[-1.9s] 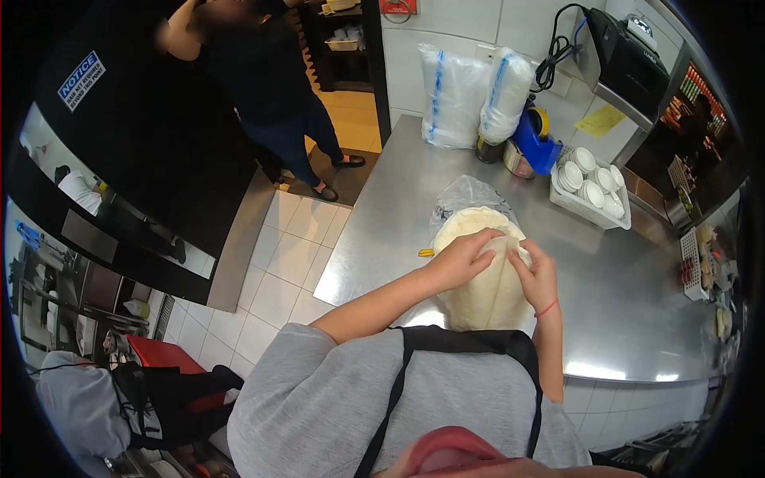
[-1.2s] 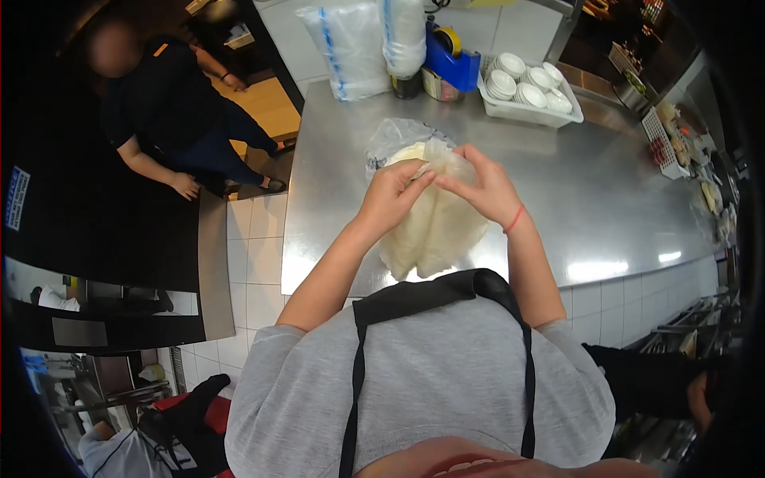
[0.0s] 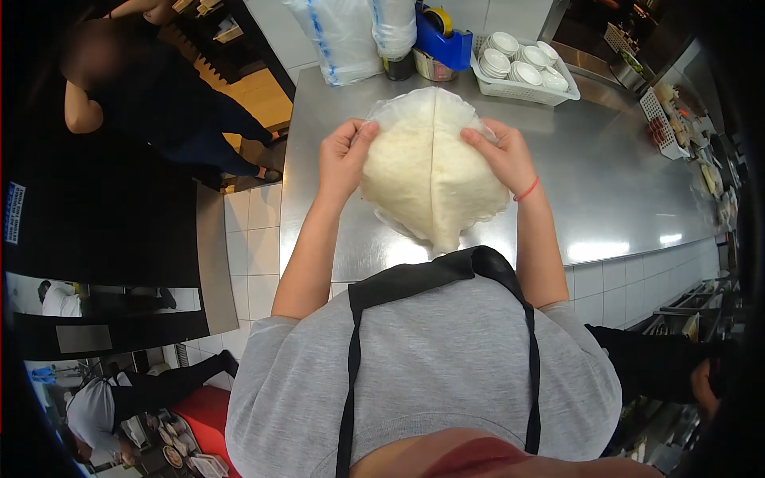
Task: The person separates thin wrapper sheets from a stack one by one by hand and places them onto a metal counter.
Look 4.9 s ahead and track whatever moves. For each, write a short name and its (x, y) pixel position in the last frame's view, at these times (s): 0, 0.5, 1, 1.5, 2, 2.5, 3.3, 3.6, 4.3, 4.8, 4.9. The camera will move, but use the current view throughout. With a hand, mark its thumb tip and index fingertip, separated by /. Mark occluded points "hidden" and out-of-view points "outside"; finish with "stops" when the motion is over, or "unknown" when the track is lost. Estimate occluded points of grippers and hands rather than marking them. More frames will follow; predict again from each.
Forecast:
thin round wrapper sheet: hidden hidden hidden hidden hidden hidden hidden hidden (399, 187) (376, 164) (373, 167)
thin round wrapper sheet with ragged edge: (464, 167) (473, 159) (459, 182) (494, 184) (443, 132) (428, 185) (431, 183) (434, 184) (429, 184) (456, 156) (461, 158)
layered round pale wrapper sheets: (400, 170) (356, 149) (240, 149) (424, 179) (428, 195) hidden hidden hidden hidden (432, 190) (432, 190)
left hand: (376, 125)/(378, 134) (293, 128)/(301, 132) (247, 119)/(255, 125) (371, 171)/(369, 171) (388, 199)/(390, 192) (379, 196)/(384, 200) (386, 179)/(379, 179) (392, 165)/(393, 172) (397, 148)/(399, 161) (339, 144)/(343, 158) (328, 144)/(334, 159)
right hand: (466, 134)/(460, 130) (505, 130)/(500, 128) (494, 169)/(499, 166) (524, 177)/(520, 175) (430, 160)/(433, 146) (396, 213)/(407, 208) (411, 187)/(413, 192) (416, 179)/(419, 187) (426, 147)/(428, 158) (488, 129)/(483, 138) (503, 128)/(496, 134)

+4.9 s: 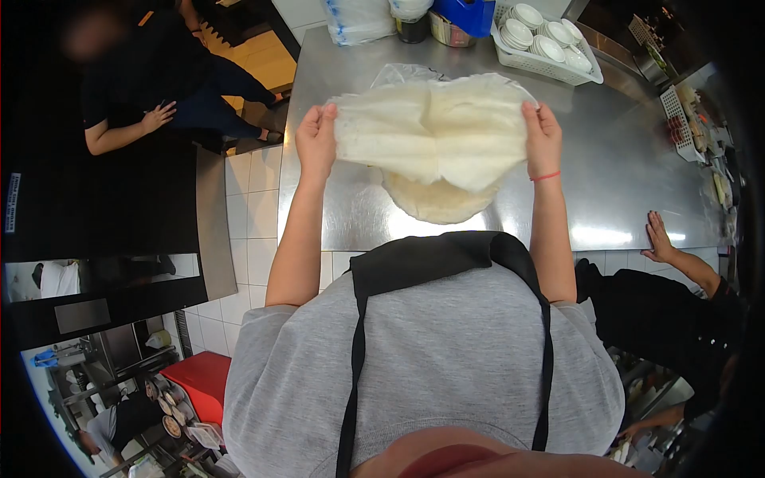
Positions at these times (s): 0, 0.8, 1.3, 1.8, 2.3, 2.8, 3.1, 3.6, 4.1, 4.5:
thin round wrapper sheet: (380, 131) (338, 174) (489, 121) (432, 76) (420, 70) stops
thin round wrapper sheet with ragged edge: (478, 129) (513, 173) (508, 194) (504, 174) (526, 120) (450, 161) (450, 163) (452, 162) (451, 161) (461, 164)
left hand: (332, 105)/(338, 121) (292, 131)/(300, 141) (499, 63)/(503, 79) (387, 87)/(369, 73) (434, 89)/(462, 97) (395, 167)/(385, 148) (407, 170)/(398, 147) (426, 178)/(420, 156) (421, 166)/(423, 169) (409, 165)/(409, 166)
right hand: (527, 102)/(518, 107) (565, 152)/(558, 157) (540, 162)/(536, 159) (538, 159)/(533, 157) (556, 92)/(554, 82) (423, 213)/(421, 195) (417, 183)/(436, 181) (430, 175)/(436, 179) (428, 179)/(433, 179) (446, 173)/(447, 179)

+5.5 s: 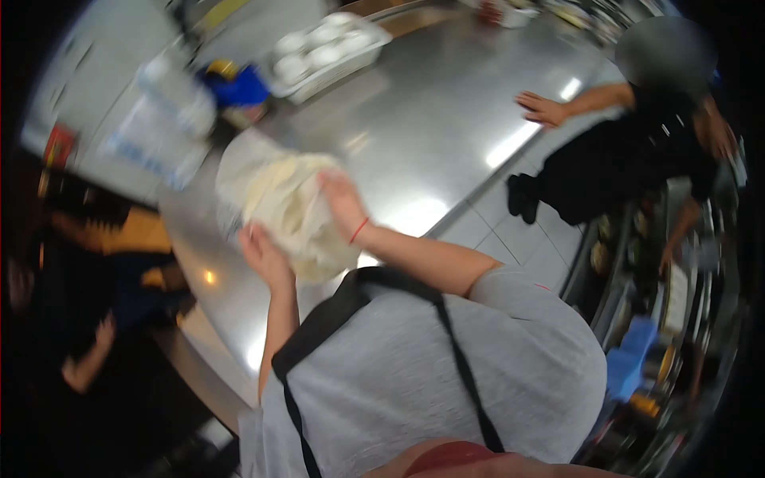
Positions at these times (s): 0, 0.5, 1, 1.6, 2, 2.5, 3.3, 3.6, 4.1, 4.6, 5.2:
thin round wrapper sheet: hidden (264, 234) (262, 251) (249, 250) (256, 117) (261, 140) (242, 162) hidden hidden hidden hidden
thin round wrapper sheet with ragged edge: (301, 217) (335, 187) (355, 182) (384, 182) (381, 186) (384, 189) (332, 181) (247, 175) (251, 167) stops
left hand: (258, 225)/(260, 221) (222, 241)/(231, 241) (206, 268)/(211, 263) (229, 181)/(237, 176) (232, 72)/(238, 74) (198, 125)/(203, 118) (245, 167)/(235, 159) (198, 184)/(221, 168) (213, 165)/(210, 166) (268, 192)/(259, 180) (286, 179)/(275, 167)
right hand: (321, 176)/(319, 173) (345, 150)/(344, 157) (376, 144)/(377, 147) (393, 157)/(395, 158) (396, 152)/(395, 155) (396, 154)/(398, 156) (300, 145)/(297, 144) (210, 120)/(208, 123) (253, 123)/(262, 118) (327, 180)/(338, 166) (337, 188)/(334, 184)

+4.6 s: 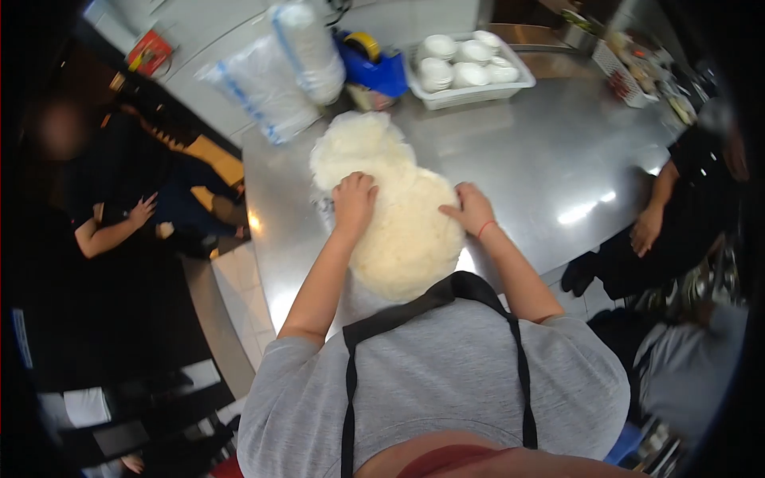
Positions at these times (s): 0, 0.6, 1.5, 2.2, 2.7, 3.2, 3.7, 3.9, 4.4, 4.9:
layered round pale wrapper sheets: (404, 234) (404, 234) (410, 247) (406, 246) (409, 247) (412, 236) (416, 223) (410, 235) stops
left hand: (378, 194)/(372, 177) (401, 188)/(392, 170) (326, 242)/(318, 229) (437, 252)/(436, 249) (422, 231)/(425, 220) (350, 234)/(357, 225) (367, 245)/(355, 230) (372, 251)/(370, 243) (388, 256)/(385, 251) (394, 258)/(390, 254)
right hand: (442, 207)/(456, 196) (458, 227)/(454, 220) (465, 231)/(465, 222) (445, 238)/(454, 229) (446, 245)/(440, 230) (469, 227)/(465, 219) (473, 214)/(473, 202) (454, 234)/(460, 219) (396, 260)/(398, 258) (402, 259)/(399, 262)

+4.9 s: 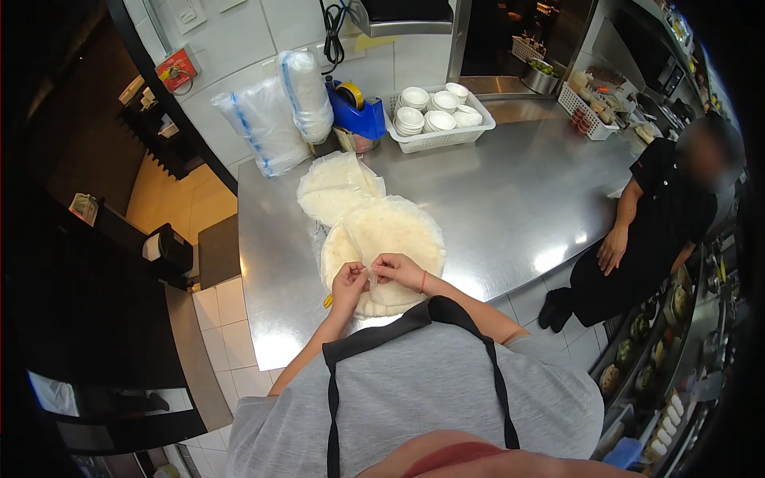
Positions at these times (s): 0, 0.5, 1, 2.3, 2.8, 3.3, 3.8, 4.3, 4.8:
layered round pale wrapper sheets: (384, 251) (382, 254) (380, 254) (385, 257) (395, 236) (403, 247) (416, 240) (415, 205) (432, 200)
left hand: (367, 270)/(364, 267) (368, 247)/(369, 245) (369, 244)/(371, 247) (374, 230)/(379, 238) (343, 220)/(350, 231) (349, 226)/(354, 237) (375, 235)/(377, 237) (387, 203)/(386, 195) (380, 194)/(362, 183)
right hand: (374, 269)/(372, 273) (376, 249)/(381, 252) (385, 248)/(388, 258) (386, 236)/(392, 242) (436, 209)/(437, 221) (433, 227)/(433, 231) (440, 216)/(435, 221) (454, 180)/(447, 182) (480, 160)/(470, 158)

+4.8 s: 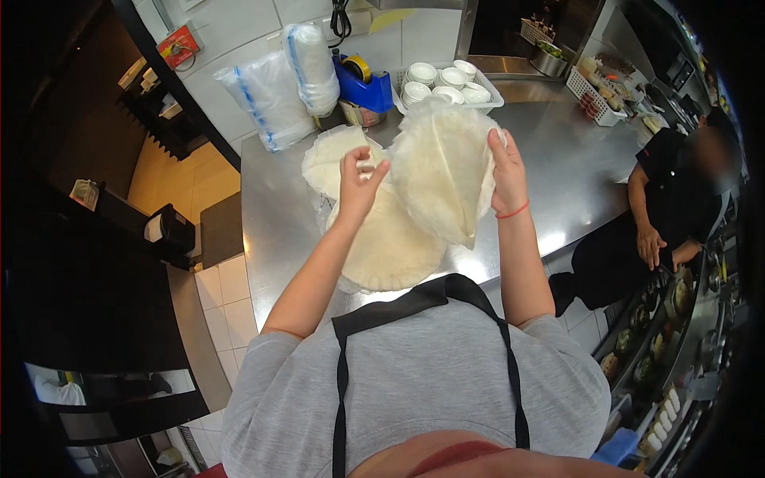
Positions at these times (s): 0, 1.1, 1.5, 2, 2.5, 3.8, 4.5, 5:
layered round pale wrapper sheets: (442, 170) (407, 232) (402, 238) (405, 238) (407, 234) (405, 216) (402, 206) (415, 200)
left hand: (389, 165)/(370, 154) (408, 201)/(416, 175) (406, 204)/(398, 198) (401, 213)/(400, 214) (401, 204)/(386, 186) (413, 181)/(405, 190) (415, 173)/(411, 170) (369, 164)/(367, 173)
right hand: (492, 131)/(482, 129) (414, 208)/(425, 181) (409, 210)/(412, 206) (424, 202)/(422, 202) (417, 212)/(422, 207) (420, 186)/(414, 180) (422, 177)/(429, 178) (461, 154)/(462, 165)

